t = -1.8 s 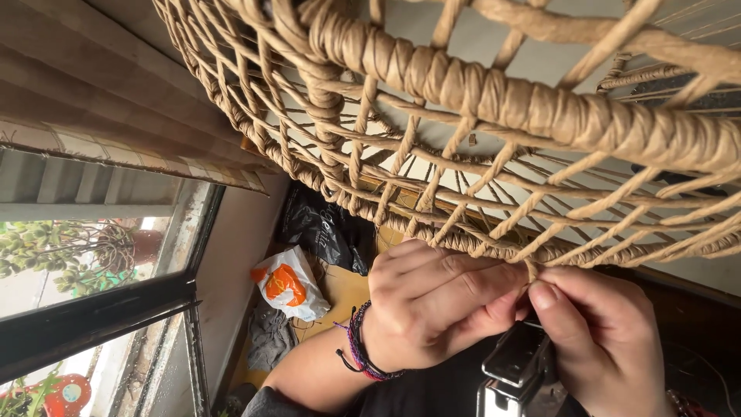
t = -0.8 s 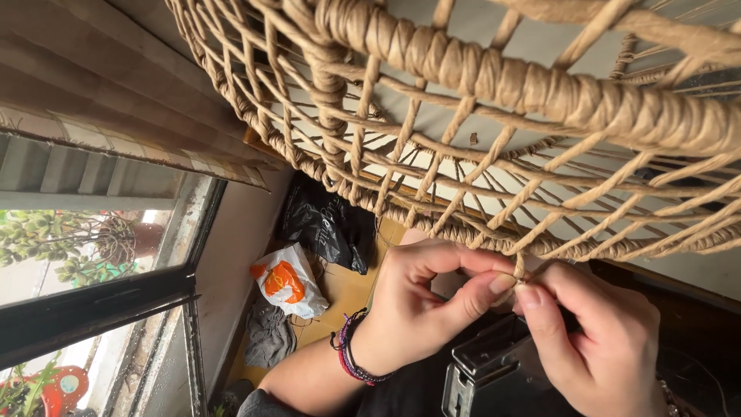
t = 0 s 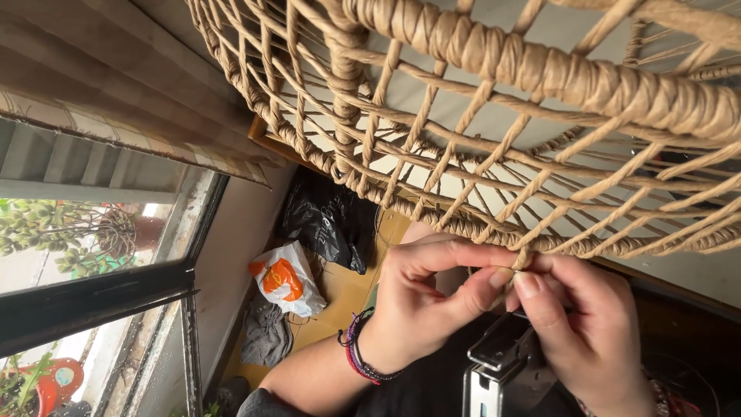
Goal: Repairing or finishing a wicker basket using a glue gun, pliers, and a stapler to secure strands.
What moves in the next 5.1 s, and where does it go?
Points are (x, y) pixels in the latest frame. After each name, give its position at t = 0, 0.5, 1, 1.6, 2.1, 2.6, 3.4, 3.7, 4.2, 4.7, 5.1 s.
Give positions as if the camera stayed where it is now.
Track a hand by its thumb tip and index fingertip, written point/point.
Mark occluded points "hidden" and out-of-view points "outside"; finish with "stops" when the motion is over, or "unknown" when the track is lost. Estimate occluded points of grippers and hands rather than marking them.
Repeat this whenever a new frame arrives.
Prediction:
dark grey metal stapler: (500, 361) (497, 360) (536, 363) (645, 288) (627, 239) (658, 254) stops
yellow and black pliers: hidden hidden hidden outside outside outside (563, 324) (569, 333) (567, 347) (574, 338) (580, 332)
tan twisted wicker strand: (521, 262) (510, 272) (521, 257) hidden hidden hidden (516, 254) (522, 255) (526, 255) (520, 257) (518, 254)
left hand: (509, 280)/(525, 260) (497, 277)/(500, 256) (506, 306)/(510, 306) (635, 270)/(625, 244) (610, 224)/(594, 200) (659, 279)/(637, 234) (516, 270)/(520, 249) (522, 270)/(514, 260) (523, 279)/(522, 255) (515, 270)/(517, 259) (514, 268)/(519, 270)
right hand: (527, 283)/(510, 276) (522, 279)/(508, 265) (560, 282)/(527, 300) (668, 304)/(684, 280) (726, 287)/outside outside (564, 372)/(583, 297) (577, 374)/(590, 308) (549, 394)/(576, 319) (593, 359)/(580, 313) (591, 318)/(605, 302)

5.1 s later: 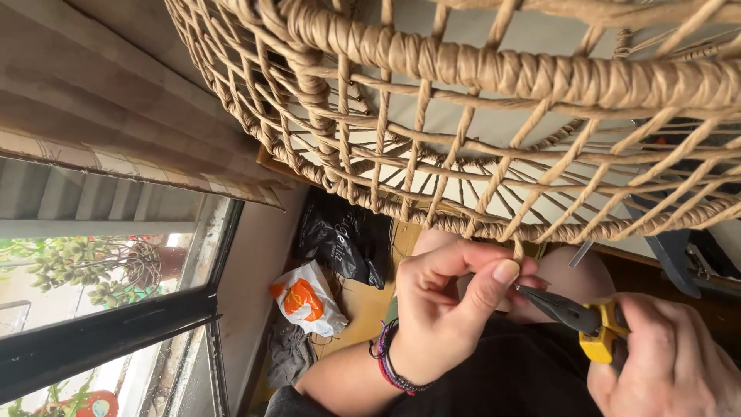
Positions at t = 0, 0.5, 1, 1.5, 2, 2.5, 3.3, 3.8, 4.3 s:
dark grey metal stapler: (678, 259) (678, 259) (678, 259) (678, 259) (678, 259) (678, 259) (663, 214) (700, 266) (693, 312)
yellow and black pliers: (596, 328) (608, 298) (594, 325) (620, 286) (578, 279) (572, 277) outside outside outside
tan twisted wicker strand: (518, 251) (509, 260) (504, 257) (501, 254) (500, 255) (505, 254) hidden hidden hidden
left hand: (513, 265)/(521, 268) (497, 295)/(500, 271) (494, 281)/(495, 265) (498, 268)/(507, 301) (479, 282)/(509, 295) (481, 288)/(507, 276) (694, 249)/(718, 233) (703, 262)/outside (701, 376)/(724, 370)
right hand: (608, 313)/(621, 296) (641, 285)/(641, 248) (610, 347)/(579, 357) (642, 319)/(615, 252) (606, 304)/(572, 250) (594, 305)/(553, 249) (735, 297)/outside outside (710, 332)/(692, 281)

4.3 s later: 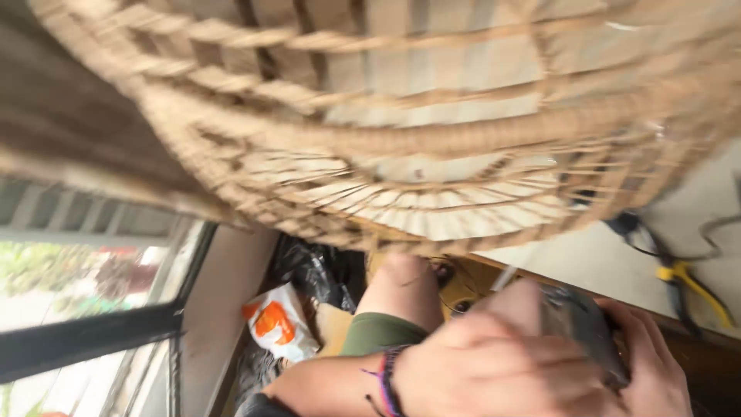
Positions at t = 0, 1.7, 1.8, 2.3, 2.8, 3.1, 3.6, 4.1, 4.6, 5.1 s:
dark grey metal stapler: (582, 330) (502, 319) (500, 316) (496, 318) (502, 323) (501, 329) (511, 348) (489, 349) (484, 348) (497, 318)
tan twisted wicker strand: hidden hidden hidden (388, 274) (407, 276) (405, 275) (393, 268) (387, 268) (382, 271) (381, 273)
left hand: (556, 380)/(579, 377) (359, 288)/(378, 272) (365, 296)/(383, 288) (370, 292)/(388, 279) (396, 294)/(406, 290) (390, 295)/(399, 294) (391, 283)/(393, 273) (378, 281)/(388, 273) (365, 291)/(380, 261) (359, 296)/(378, 302)
right hand: (608, 353)/(594, 304) (524, 229)/(476, 249) (499, 263)/(486, 247) (475, 321)/(477, 278) (472, 327)/(473, 290) (474, 330)/(473, 294) (449, 385)/(439, 319) (434, 376)/(420, 282) (435, 373)/(423, 304) (504, 329)/(479, 267)

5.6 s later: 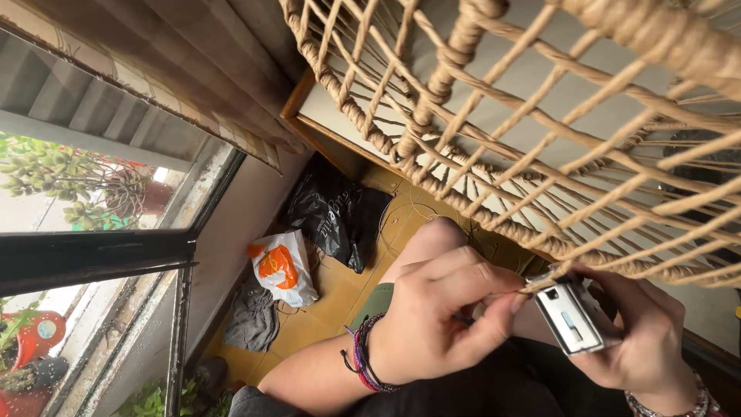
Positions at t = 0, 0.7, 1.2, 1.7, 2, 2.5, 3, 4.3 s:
dark grey metal stapler: (572, 313) (569, 324) (572, 309) (609, 300) (595, 263) (589, 223) (596, 220) (617, 228)
tan twisted wicker strand: (544, 279) (551, 279) (549, 274) (553, 277) (555, 276) (548, 269) (561, 261) (556, 279)
left hand: (516, 299)/(520, 294) (512, 303)/(520, 293) (521, 298)/(529, 296) (537, 295)/(555, 289) (539, 300)/(556, 287) (536, 290)/(545, 273) (552, 295)/(557, 282) (553, 296)/(551, 286)
right hand: (564, 338)/(574, 267) (544, 301)/(574, 294) (558, 317)/(568, 267) (590, 304)/(615, 279) (571, 281)/(632, 270) (566, 250)/(616, 248) (578, 225)/(624, 242) (588, 297)/(584, 287)

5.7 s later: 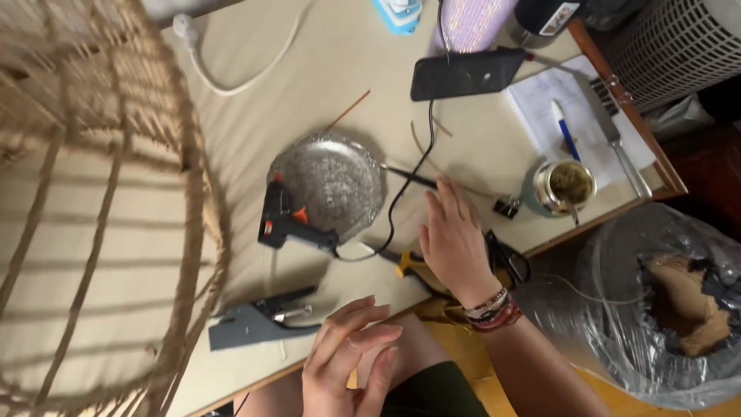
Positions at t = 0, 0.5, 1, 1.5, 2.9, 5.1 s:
black tweezers: (412, 177) (423, 214) (364, 331) outside outside outside
left hand: (388, 346)/(397, 333) (392, 308)/(401, 294) outside outside outside outside
right hand: (423, 223)/(427, 195) (441, 242)/(439, 246) (362, 404)/(349, 397) outside outside outside

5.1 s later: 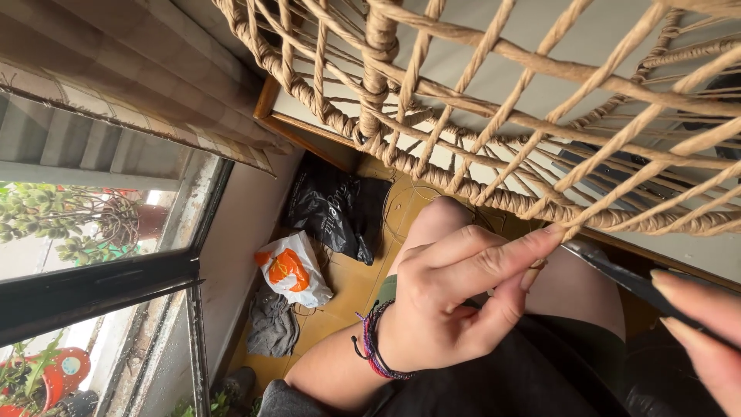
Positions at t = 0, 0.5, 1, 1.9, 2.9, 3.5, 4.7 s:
black tweezers: (643, 287) (641, 285) (641, 293) (601, 281) (596, 280) (593, 278) (687, 268)
left hand: (522, 267)/(552, 237) (524, 271)/(554, 237) (529, 278)/(555, 240) (525, 279)/(552, 240) (523, 281)/(549, 239) (524, 281)/(549, 239) (626, 367)/(651, 334)
right hand: (656, 339)/(654, 282) (655, 327)/(655, 280) (665, 340)/(647, 284) (666, 330)/(647, 281) (658, 363)/(641, 279) (631, 337)/(625, 276) (701, 307)/(710, 264)

